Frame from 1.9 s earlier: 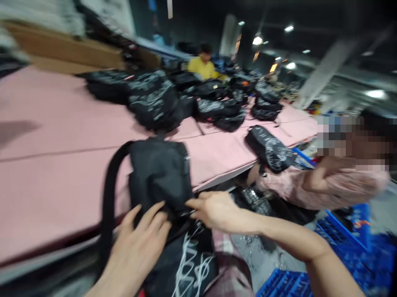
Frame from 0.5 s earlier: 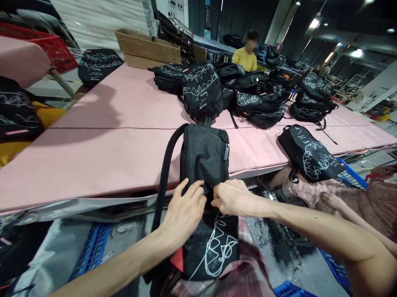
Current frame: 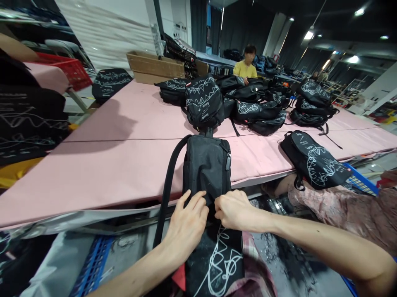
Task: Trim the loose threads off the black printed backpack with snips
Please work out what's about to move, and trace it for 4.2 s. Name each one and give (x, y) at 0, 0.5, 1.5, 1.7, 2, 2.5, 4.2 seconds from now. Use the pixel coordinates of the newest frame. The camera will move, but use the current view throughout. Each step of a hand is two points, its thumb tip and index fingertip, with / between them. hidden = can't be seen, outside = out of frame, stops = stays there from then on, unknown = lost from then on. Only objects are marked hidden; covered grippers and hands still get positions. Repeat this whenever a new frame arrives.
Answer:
black backpack with white scribble print: (208, 213) (210, 203) (202, 190) (204, 190) (207, 191) (217, 197) (229, 193)
small dark thread snips: (214, 210) (218, 209) (199, 155) (193, 154) (192, 155) (273, 170) (250, 220)
left hand: (199, 213)/(208, 216) (174, 189)/(177, 179) (185, 146)/(187, 155) (188, 147)/(188, 155) (185, 147)/(187, 156) (225, 205)/(227, 201) (181, 180)/(181, 182)
right hand: (220, 216)/(221, 215) (232, 207)/(223, 206) (205, 155)/(206, 156) (207, 154)/(203, 160) (202, 156)/(199, 160) (264, 167)/(262, 169) (247, 224)/(229, 223)

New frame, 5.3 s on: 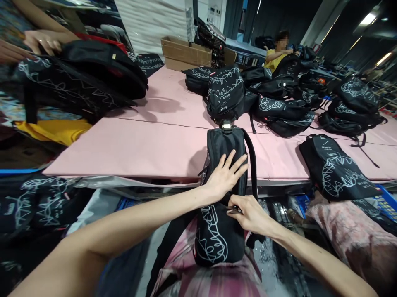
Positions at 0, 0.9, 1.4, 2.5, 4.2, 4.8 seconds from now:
black backpack with white scribble print: (222, 196) (232, 190) (232, 189) (258, 176) (229, 146) (235, 142)
small dark thread snips: (234, 210) (246, 231) (247, 225) hidden (293, 106) (291, 106)
left hand: (231, 183)/(249, 166) (226, 216)/(227, 221) (225, 209)/(228, 210) (243, 188)/(249, 178) (192, 126)/(194, 120) (264, 124)/(267, 110)
right hand: (231, 212)/(231, 212) (245, 223)/(240, 226) (243, 217)/(239, 217) (277, 203)/(283, 184) (295, 103)/(292, 109) (287, 104)/(285, 109)

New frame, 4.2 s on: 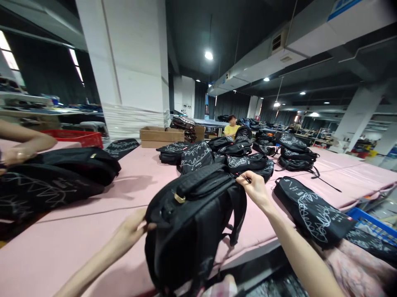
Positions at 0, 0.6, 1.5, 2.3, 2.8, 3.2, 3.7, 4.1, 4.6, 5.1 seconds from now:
black backpack with white scribble print: (194, 229) (197, 225) (207, 241) (209, 253) (209, 242) (209, 237) (207, 241) (209, 235) (207, 239) (207, 239)
small dark thread snips: (239, 177) (237, 177) (237, 168) (237, 162) (233, 172) (236, 165) (221, 171) (225, 168) (226, 171) (240, 176)
left hand: (155, 219)/(158, 210) (218, 202)/(218, 190) (216, 225)/(219, 193) (213, 257)/(203, 245) (215, 226)/(222, 200) (210, 219)/(223, 186) (213, 240)/(203, 230) (201, 179)/(204, 177) (209, 176)/(194, 184) (201, 169)/(197, 175)
right hand: (239, 175)/(240, 179) (235, 177)/(235, 180) (224, 177)/(221, 177) (226, 170)/(223, 169) (223, 183)/(216, 181) (225, 178)/(219, 175) (215, 175)/(217, 180) (217, 172)/(222, 177) (220, 181)/(225, 184) (232, 183)/(233, 186)

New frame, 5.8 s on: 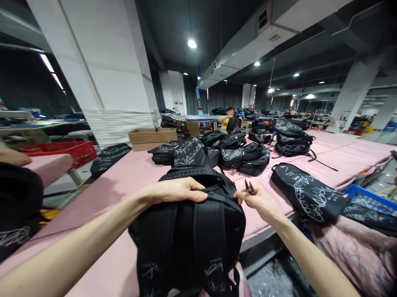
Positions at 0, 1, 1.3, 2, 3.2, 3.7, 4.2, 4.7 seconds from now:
black backpack with white scribble print: (189, 233) (200, 233) (198, 234) (182, 243) outside (193, 286) stops
small dark thread snips: (249, 188) (254, 182) (243, 189) (238, 208) (222, 186) (214, 223) (208, 254) (193, 267)
left hand: (208, 201)/(202, 208) (208, 209)/(207, 214) (209, 204)/(200, 212) (174, 193)/(173, 199) (172, 195)/(187, 195) (178, 257)/(182, 252) (180, 274)/(184, 264) (180, 260)/(181, 269)
right hand: (235, 190)/(234, 195) (238, 189)/(234, 191) (234, 188)/(233, 194) (218, 216)/(214, 207) (211, 189)/(206, 193) (214, 241)/(215, 241) (209, 256)/(210, 249) (193, 268)/(191, 264)

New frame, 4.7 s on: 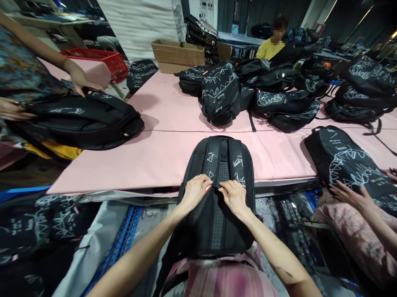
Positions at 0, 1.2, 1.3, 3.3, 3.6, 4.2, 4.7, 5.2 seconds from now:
black backpack with white scribble print: (217, 198) (219, 193) (220, 187) (225, 181) (225, 182) (225, 188) (215, 191) (213, 182)
small dark thread snips: (220, 187) (258, 173) (264, 164) (270, 169) (271, 169) (271, 171) (269, 168) (270, 172)
left hand: (210, 180)/(210, 185) (218, 140)/(219, 135) (220, 137)/(220, 133) (254, 138)/(244, 140) (254, 138)/(243, 140) (214, 185)/(214, 166) (190, 140)/(191, 141) (195, 141)/(200, 139)
right hand: (220, 188)/(218, 185) (249, 171)/(248, 168) (254, 162)/(253, 159) (264, 169)/(256, 170) (264, 168)/(257, 171) (265, 170)/(256, 171) (262, 168)/(256, 171) (260, 170)/(261, 169)

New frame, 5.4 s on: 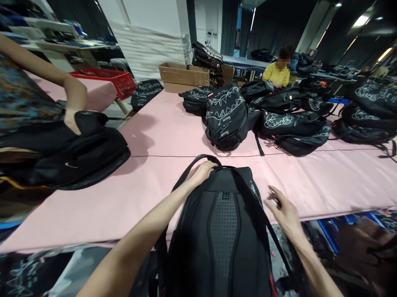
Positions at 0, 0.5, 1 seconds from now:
black backpack with white scribble print: (220, 235) (219, 225) (221, 223)
small dark thread snips: (276, 200) (225, 167) (223, 167)
right hand: (265, 201)/(268, 190) (227, 169)/(228, 170) (224, 170)/(225, 170)

